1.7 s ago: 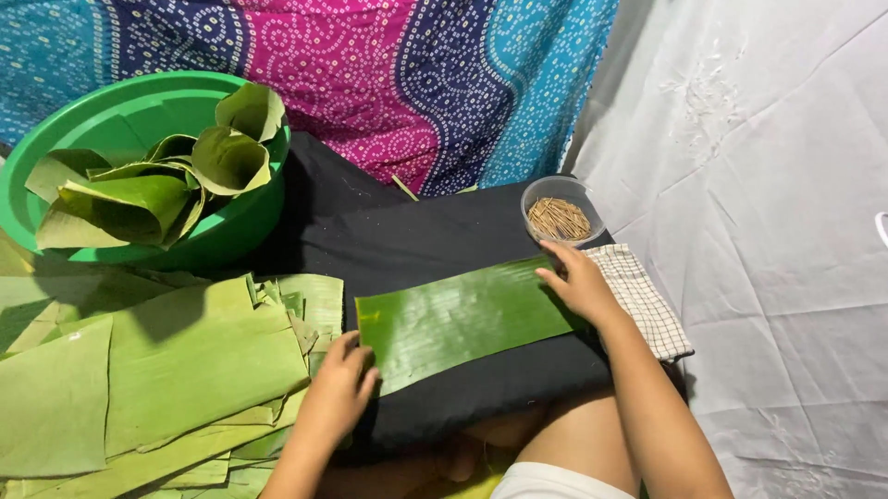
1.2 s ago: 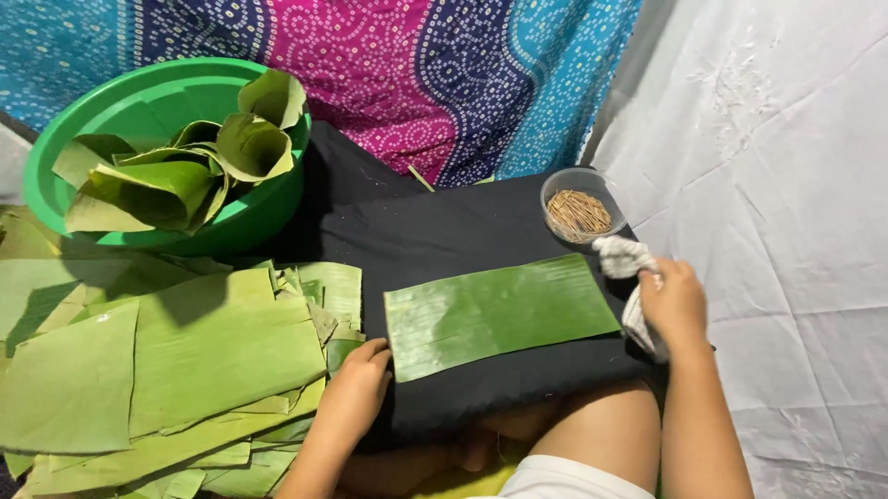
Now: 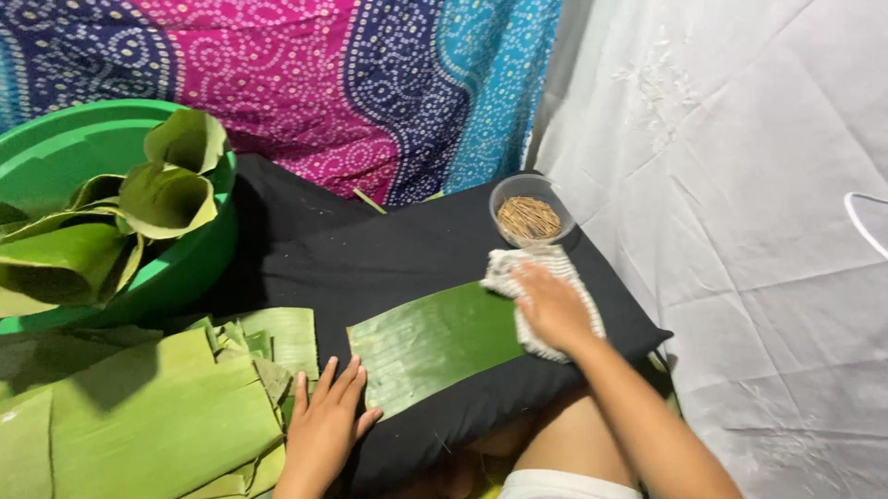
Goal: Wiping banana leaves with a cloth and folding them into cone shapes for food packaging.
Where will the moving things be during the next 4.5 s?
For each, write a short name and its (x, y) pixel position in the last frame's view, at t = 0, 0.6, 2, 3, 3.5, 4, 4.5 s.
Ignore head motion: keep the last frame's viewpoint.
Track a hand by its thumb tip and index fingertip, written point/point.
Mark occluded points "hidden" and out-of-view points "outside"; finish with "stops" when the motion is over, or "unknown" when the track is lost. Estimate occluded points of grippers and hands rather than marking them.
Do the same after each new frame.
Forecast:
glossy green banana leaf piece: (455, 337) (451, 326) (413, 337) (403, 341) (403, 343) (406, 342) (463, 325)
white checkered cloth: (547, 297) (599, 282) (612, 298) stops
left hand: (379, 415)/(359, 372) (370, 403)/(371, 387) (415, 317)/(366, 297) (418, 312)/(368, 287) (418, 342)/(406, 323) (405, 403)/(417, 377) (344, 345)/(322, 325)
right hand: (521, 300)/(517, 270) (563, 322)/(569, 316) (497, 428)/(498, 434) (559, 404)/(553, 415) (601, 405)/(616, 392) (540, 415)/(498, 386) (560, 243)/(558, 239)

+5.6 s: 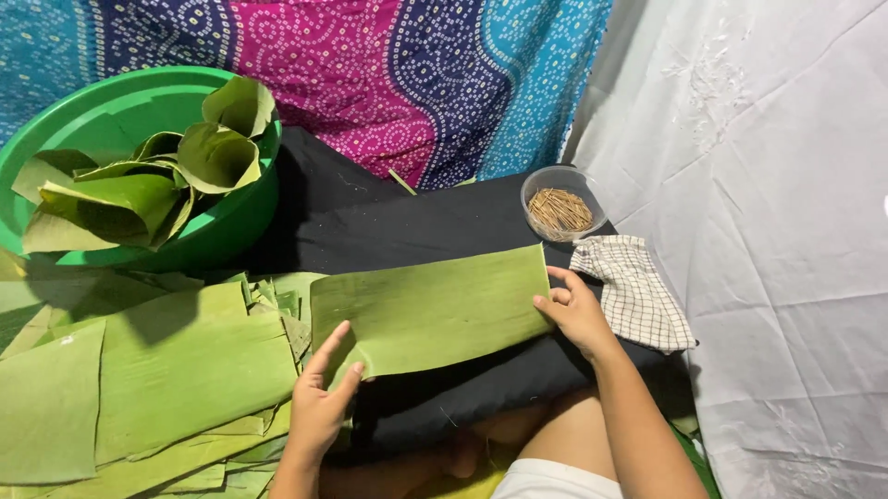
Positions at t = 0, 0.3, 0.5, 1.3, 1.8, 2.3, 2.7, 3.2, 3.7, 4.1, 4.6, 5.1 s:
glossy green banana leaf piece: (433, 312) (445, 315) (441, 305) (445, 314) (463, 336) (446, 359) (453, 315) (458, 364) (461, 383) (451, 394) (450, 367) (454, 369)
left hand: (361, 371)/(348, 326) (347, 342)/(291, 321) (433, 362)/(388, 348) (411, 354)/(420, 313) (408, 359)/(418, 331) (395, 351)/(390, 312) (458, 411)/(470, 338) (439, 399)/(438, 346) (454, 439)/(465, 393) (428, 458)/(457, 414) (443, 404)/(437, 353) (427, 370)/(432, 327)
right hand: (538, 302)/(544, 272) (546, 309)/(547, 297) (535, 340)/(535, 324) (562, 252)/(522, 302) (520, 300)/(510, 295) (484, 356)/(495, 356) (482, 381)/(476, 373) (489, 408)/(483, 394) (472, 376)/(478, 384) (479, 408)/(474, 393) (479, 376)/(477, 364) (468, 389)/(456, 375)

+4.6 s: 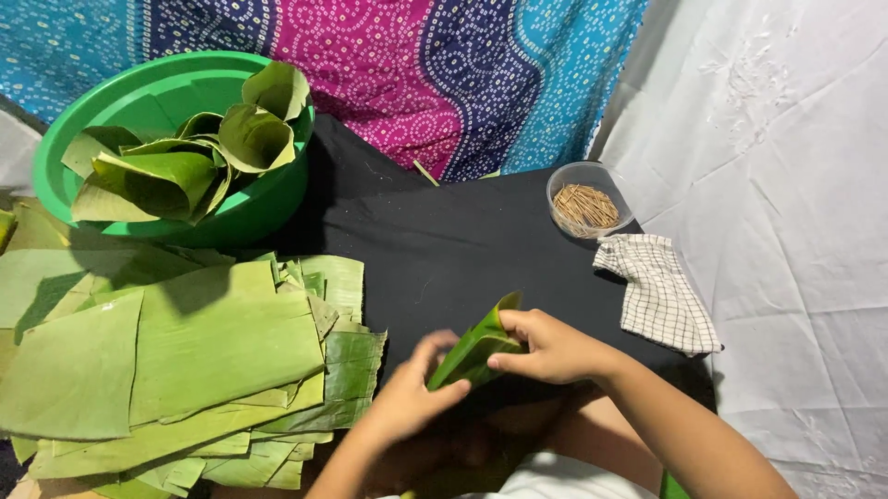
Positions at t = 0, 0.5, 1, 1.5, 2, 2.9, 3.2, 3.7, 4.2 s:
glossy green banana leaf piece: (469, 353) (473, 355) (483, 368) (489, 375) (486, 349) (487, 353) (485, 345) (483, 337) (485, 348)
left hand: (460, 389)/(455, 339) (445, 355)/(453, 313) (461, 402)/(471, 361) (479, 411)/(479, 399) (493, 370)/(478, 343) (468, 355)/(485, 363) (466, 347)/(484, 348) (473, 365)/(470, 333) (480, 396)/(463, 331)
right hand: (497, 363)/(496, 351) (486, 376)/(474, 361) (515, 339)/(525, 362) (515, 342)/(522, 365) (523, 320)/(518, 349) (511, 363)/(499, 333) (507, 358)/(499, 338) (504, 343)/(514, 307) (513, 338)/(501, 314)

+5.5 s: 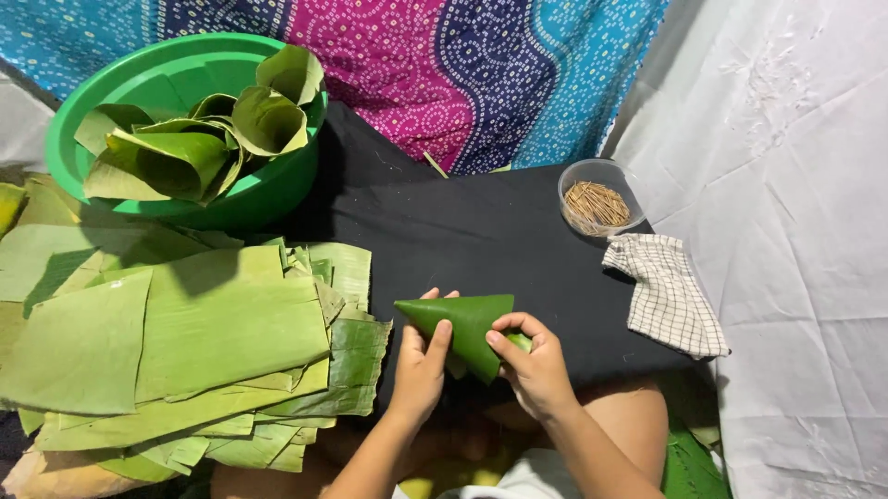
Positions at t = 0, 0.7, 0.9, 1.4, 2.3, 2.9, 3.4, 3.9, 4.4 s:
glossy green banana leaf piece: (465, 326) (467, 341) (460, 337) (463, 333) (466, 297) (425, 282) (483, 282) (473, 280) (458, 319)
left hand: (446, 327)/(436, 294) (445, 350)/(430, 309) (428, 347)/(414, 308) (428, 363)/(420, 316) (456, 416)/(430, 330) (463, 317)/(443, 285) (420, 323)/(440, 271) (413, 313)/(421, 266) (413, 313)/(405, 269)
right hand: (495, 339)/(497, 330) (492, 370)/(513, 298) (507, 394)/(552, 296) (550, 344)/(593, 258) (477, 349)/(471, 336) (502, 260)/(463, 227) (544, 221)/(509, 242) (521, 289)/(527, 282) (488, 289)/(482, 281)

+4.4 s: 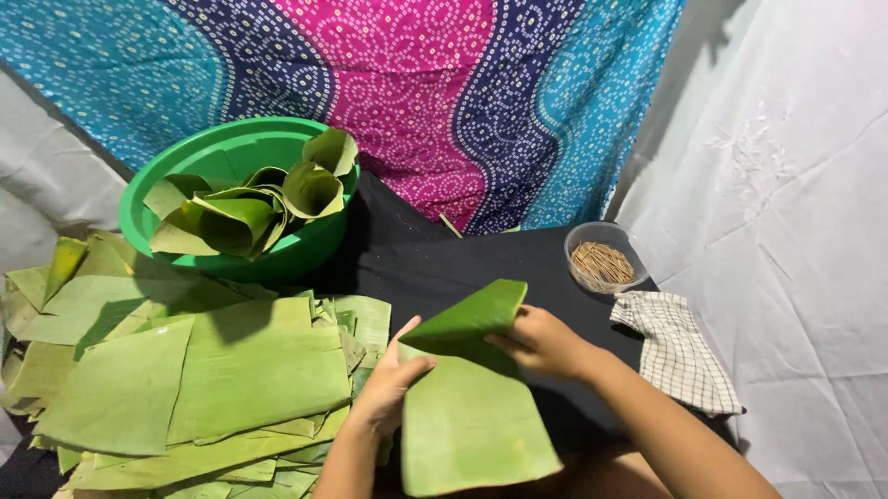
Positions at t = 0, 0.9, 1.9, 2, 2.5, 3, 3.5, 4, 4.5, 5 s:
glossy green banana leaf piece: (469, 371) (471, 373) (462, 391) (461, 386) (465, 401) (458, 385) (462, 375) (471, 357) (492, 313) (546, 271)
left hand: (427, 364)/(421, 321) (471, 409)/(467, 349) (429, 368)/(462, 364) (456, 414)/(415, 357) (479, 444)/(472, 378) (446, 370)/(472, 388) (448, 357)/(472, 385) (447, 367)/(466, 355) (484, 346)/(469, 308) (544, 281)/(540, 269)
right hand: (497, 344)/(492, 335) (494, 407)/(489, 406) (490, 387)/(481, 378) (489, 384)/(483, 375) (482, 403)/(478, 407) (484, 370)/(476, 365) (485, 327)/(482, 347) (521, 306)/(506, 303) (609, 287)/(604, 283) (577, 294)/(583, 294)

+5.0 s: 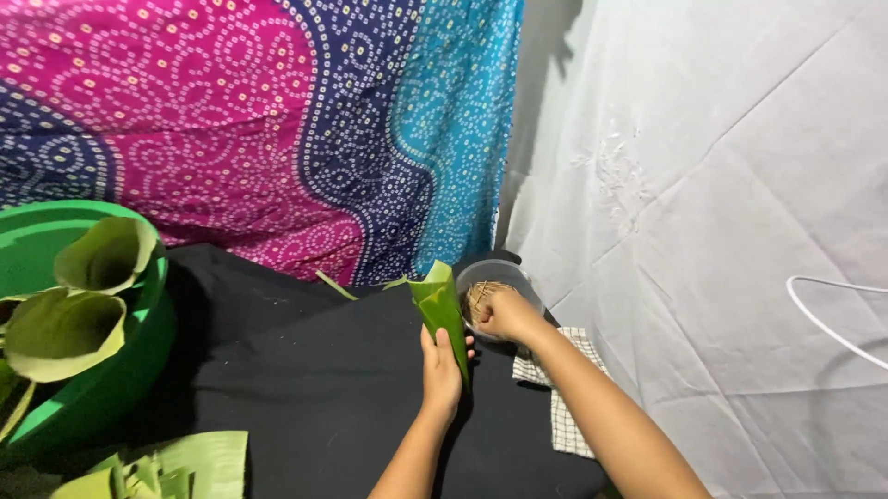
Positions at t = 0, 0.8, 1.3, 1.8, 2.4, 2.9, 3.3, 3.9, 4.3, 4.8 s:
glossy green banana leaf piece: (443, 316) (438, 310) (433, 310) (426, 309) (440, 307) (446, 311) (447, 317) (441, 353) (362, 384) (316, 424)
left hand: (441, 331)/(437, 312) (431, 317)/(425, 307) (420, 322)/(420, 311) (419, 330)/(411, 309) (425, 328)/(429, 307) (437, 341)/(437, 310) (446, 345)/(453, 317) (435, 395)/(431, 347) (311, 434)/(289, 399) (248, 448)/(270, 409)
right hand: (484, 327)/(490, 324) (497, 315)/(488, 296) (468, 320)/(457, 320) (469, 322)/(458, 323) (459, 327)/(452, 330) (469, 321)/(465, 324) (465, 332)/(463, 332) (469, 341)/(470, 304) (402, 411)/(393, 385) (346, 462)/(339, 437)

